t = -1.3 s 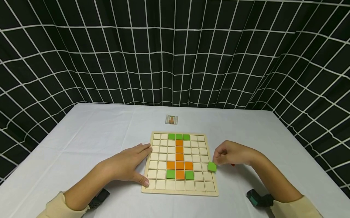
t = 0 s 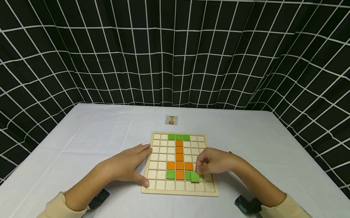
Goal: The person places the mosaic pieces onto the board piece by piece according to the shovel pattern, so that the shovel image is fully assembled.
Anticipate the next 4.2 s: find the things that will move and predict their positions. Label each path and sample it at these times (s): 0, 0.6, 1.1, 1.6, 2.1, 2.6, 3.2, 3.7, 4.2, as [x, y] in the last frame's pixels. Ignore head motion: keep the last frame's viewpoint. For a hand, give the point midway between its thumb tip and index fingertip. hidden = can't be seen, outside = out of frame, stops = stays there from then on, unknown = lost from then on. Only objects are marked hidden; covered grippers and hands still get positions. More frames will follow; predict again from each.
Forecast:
green square tile: [195, 177] [185, 182] [181, 184] stops
right hand: [203, 174] [194, 177] [189, 180] [189, 182] [189, 183] [190, 183] [219, 164] [242, 163] [238, 165]

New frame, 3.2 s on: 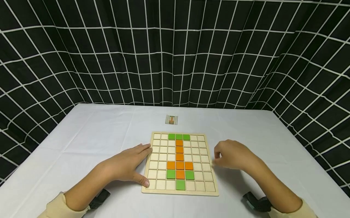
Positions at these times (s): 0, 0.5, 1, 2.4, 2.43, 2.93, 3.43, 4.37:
red quarter-circle tile: [232, 161] [232, 161] [231, 161] [223, 162] [222, 162] [213, 164] [204, 167] [190, 173]
right hand: [219, 164] [242, 162] [239, 165] [231, 167] [231, 167] [222, 169] [213, 171] [199, 176]

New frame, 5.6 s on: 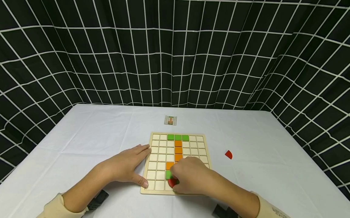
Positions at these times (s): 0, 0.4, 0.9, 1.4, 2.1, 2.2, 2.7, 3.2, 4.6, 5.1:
right hand: [182, 185] [179, 186] [177, 188] [177, 188] [172, 186] [172, 186] [177, 192] [195, 183] [231, 159] [231, 160]

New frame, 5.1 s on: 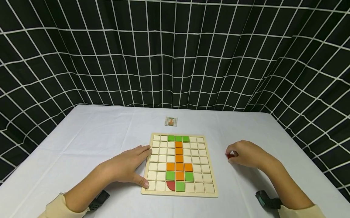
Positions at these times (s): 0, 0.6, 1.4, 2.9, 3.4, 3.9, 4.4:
red quarter-circle tile: [230, 156] [225, 160] [218, 170] [192, 183] [189, 185] stops
right hand: [231, 161] [227, 164] [219, 174] [196, 187] [192, 191] [195, 191] [200, 190]

